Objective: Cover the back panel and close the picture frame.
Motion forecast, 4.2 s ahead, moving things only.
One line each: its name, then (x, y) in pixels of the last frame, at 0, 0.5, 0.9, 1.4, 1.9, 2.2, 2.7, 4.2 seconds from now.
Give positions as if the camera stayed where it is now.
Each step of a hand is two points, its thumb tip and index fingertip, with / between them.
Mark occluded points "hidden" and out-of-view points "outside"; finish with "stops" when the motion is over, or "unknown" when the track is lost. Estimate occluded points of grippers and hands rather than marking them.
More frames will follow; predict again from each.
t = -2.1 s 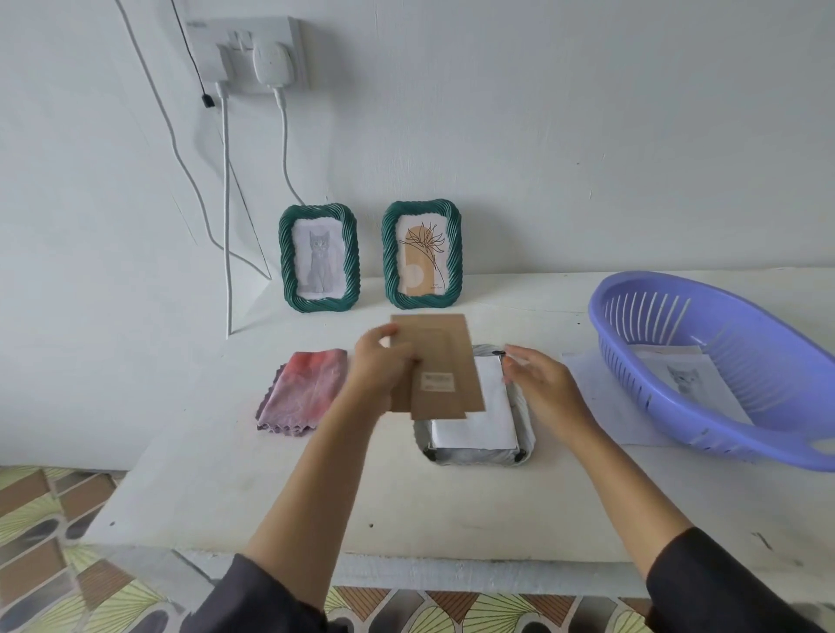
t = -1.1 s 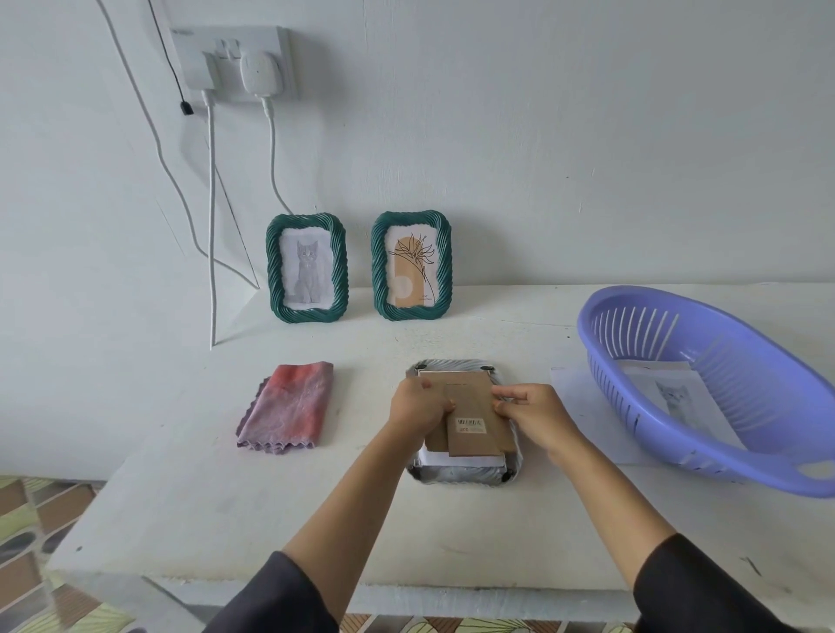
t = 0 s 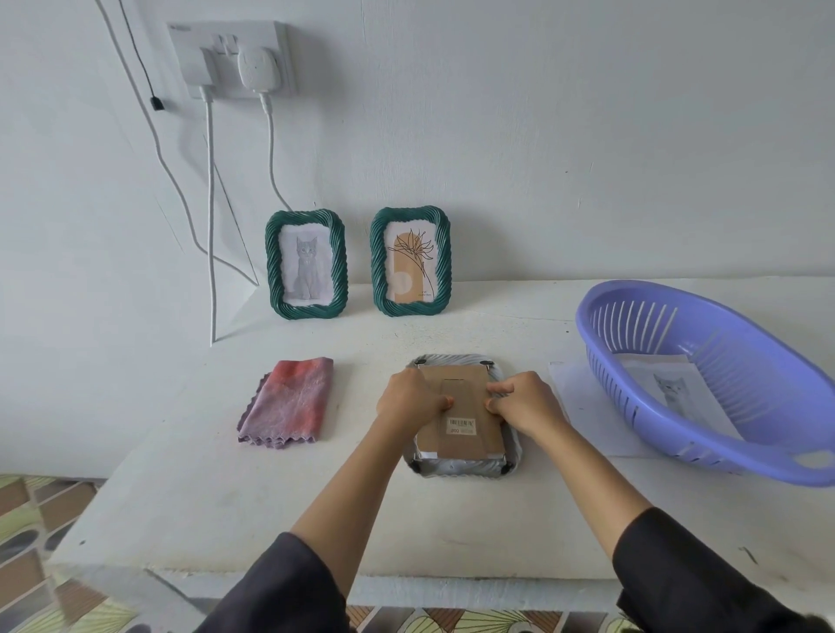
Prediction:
left hand: (451, 397)/(425, 394) (449, 397)/(425, 392) (450, 390)/(423, 388) (409, 413)/(410, 415) (409, 440)/(408, 437) (417, 434)/(418, 423) (421, 466)/(422, 450) (424, 459)/(426, 453)
right hand: (488, 403)/(488, 385) (486, 396)/(487, 388) (485, 397)/(488, 399) (495, 421)/(509, 431) (495, 439)/(510, 449) (492, 459)/(494, 443) (498, 462)/(489, 452) (503, 458)/(511, 471)

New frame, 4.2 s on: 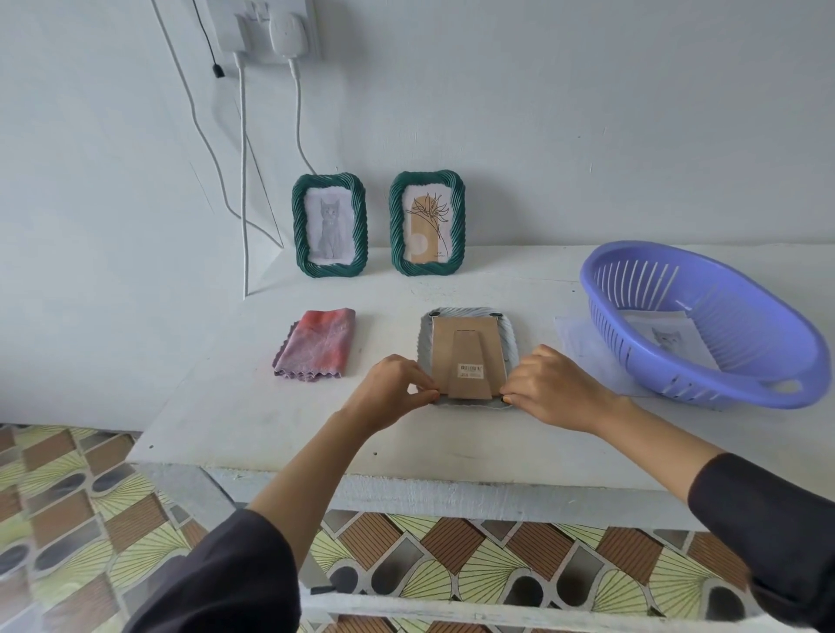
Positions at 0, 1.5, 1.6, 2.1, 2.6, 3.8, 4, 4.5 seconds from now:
brown cardboard back panel: (468, 356) (467, 360) (468, 363) (471, 366) (470, 364) (470, 360) (471, 358) (479, 327)
gray twisted-rim picture frame: (468, 356) (468, 356) (468, 356) (468, 356) (468, 356) (470, 352) (471, 351) (478, 307)
left hand: (436, 391)/(438, 388) (426, 318)/(428, 316) (429, 314)/(434, 311) (440, 311)/(441, 310) (439, 314)/(440, 315) (421, 329)/(426, 326) (423, 331)/(428, 328) (452, 259)/(458, 258)
right hand: (507, 391)/(513, 405) (508, 316)/(502, 317) (500, 316)/(495, 319) (505, 320)/(498, 320) (507, 320)/(495, 326) (513, 344)/(506, 331) (517, 347)/(506, 333) (464, 257)/(458, 258)

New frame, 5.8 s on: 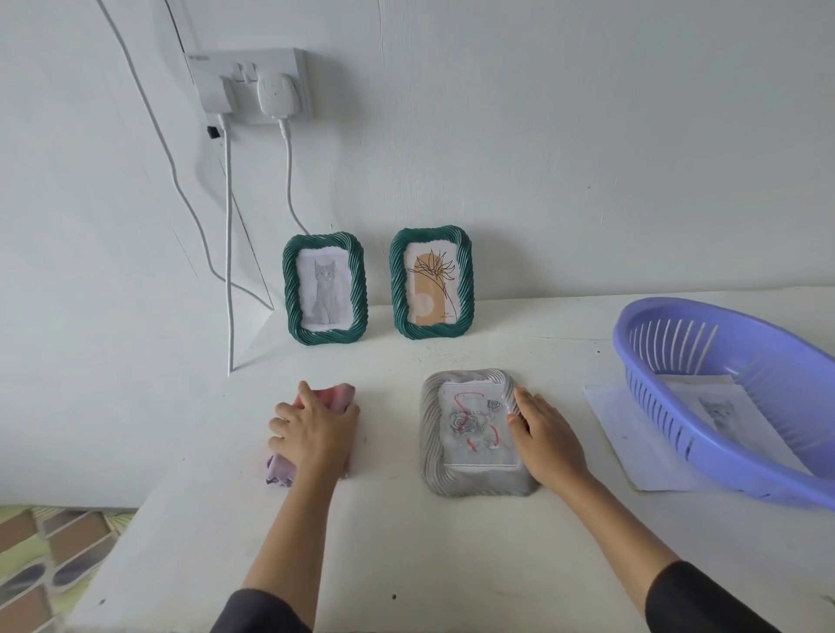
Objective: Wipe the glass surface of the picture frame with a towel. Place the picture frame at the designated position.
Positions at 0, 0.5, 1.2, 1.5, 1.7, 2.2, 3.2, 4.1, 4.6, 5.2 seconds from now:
gray twisted-rim picture frame: (476, 432) (476, 432) (475, 432) (478, 432) (475, 433) (475, 432) (481, 436) (481, 436) (479, 433) (504, 342)
pink and purple towel: (313, 433) (473, 385) (495, 443) (497, 395) (500, 444) (502, 445) (498, 377) (310, 435) (296, 434) (296, 434)
left hand: (349, 406)/(303, 390) (468, 305)/(461, 334) (427, 393)/(429, 370) (429, 393)/(430, 372) (430, 392)/(432, 372) (428, 391)/(432, 371) (509, 350)/(459, 335) (332, 400)/(303, 388) (425, 425)/(419, 427) (460, 348)/(453, 331)
right hand: (514, 412)/(518, 384) (449, 365)/(444, 360) (505, 450)/(454, 438) (501, 397)/(456, 379) (515, 447)/(467, 443) (516, 446)/(470, 441) (496, 350)/(475, 367) (512, 408)/(513, 385) (514, 420)/(523, 420) (539, 356)/(538, 343)

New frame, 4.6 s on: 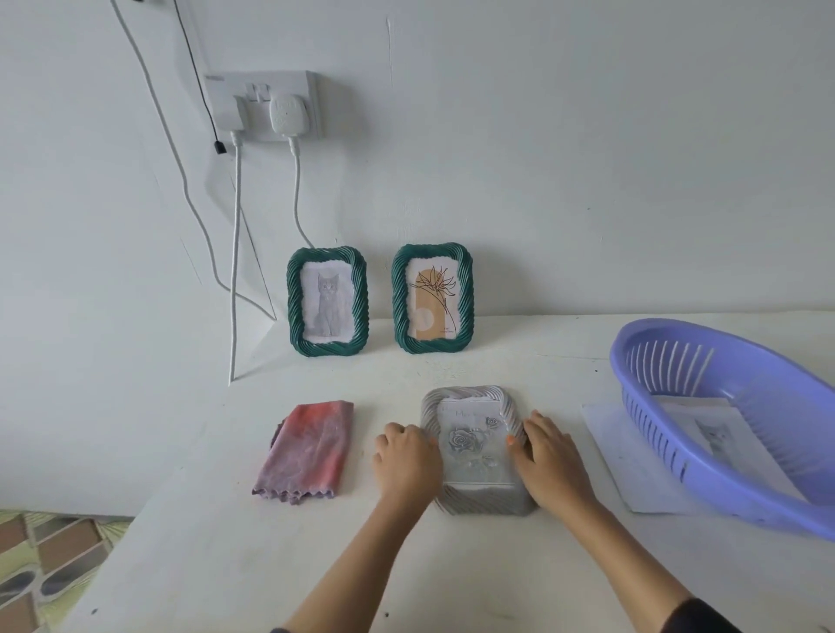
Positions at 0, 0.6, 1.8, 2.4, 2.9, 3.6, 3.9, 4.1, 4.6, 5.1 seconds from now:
gray twisted-rim picture frame: (476, 449) (502, 360) (543, 291) stops
white paper sheet: (635, 463) (635, 463) (635, 463) (635, 463) (635, 463) (635, 463) (635, 463) (635, 463) (635, 463) (665, 468)
purple plastic basket: (742, 428) (742, 428) (742, 428) (742, 428) (742, 428) (742, 428) (742, 428) (742, 428) (742, 428) (807, 433)
left hand: (423, 439)/(417, 441) (459, 363)/(453, 346) (513, 307)/(509, 297) (511, 317)/(507, 304) (513, 312)/(519, 298) (508, 316)/(509, 303) (512, 315)/(502, 297) (508, 313)/(488, 300) (572, 421)/(564, 421) (641, 463)/(618, 456)
right hand: (511, 436)/(520, 436) (537, 373)/(536, 361) (565, 309)/(566, 296) (565, 306)/(569, 294) (564, 300)/(563, 289) (568, 305)/(568, 292) (568, 303)/(564, 293) (578, 296)/(576, 295) (627, 345)/(625, 317) (684, 442)/(652, 402)

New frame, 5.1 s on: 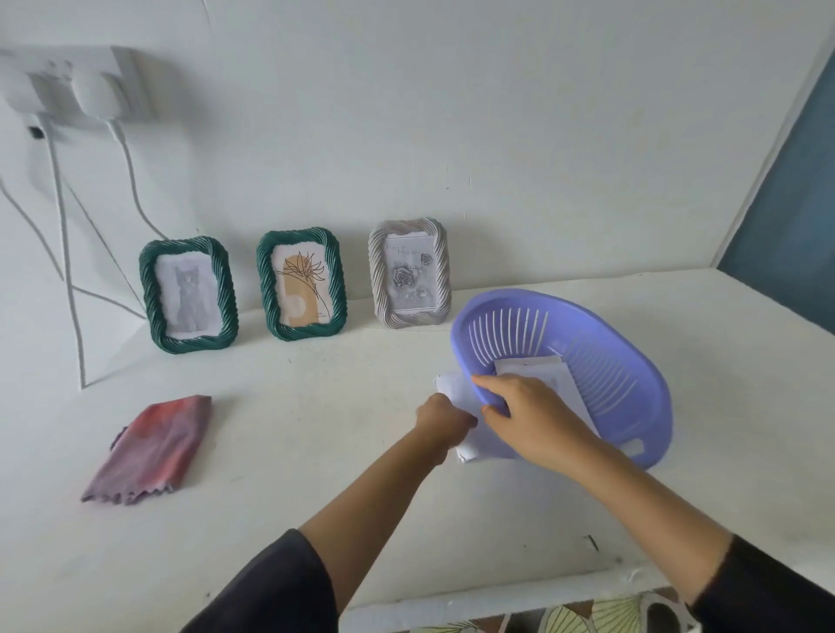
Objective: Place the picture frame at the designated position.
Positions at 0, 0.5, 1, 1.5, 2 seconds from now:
white paper sheet: (472, 424) (469, 412) (444, 358) (532, 374) (529, 395)
left hand: (475, 422)/(462, 418) (475, 423)/(472, 421) (443, 342)/(437, 353) (483, 350)/(464, 325) (475, 359)/(460, 330)
right hand: (485, 399)/(468, 366) (485, 399)/(472, 368) (469, 320)/(474, 323) (554, 363)/(550, 362) (543, 389)/(562, 370)

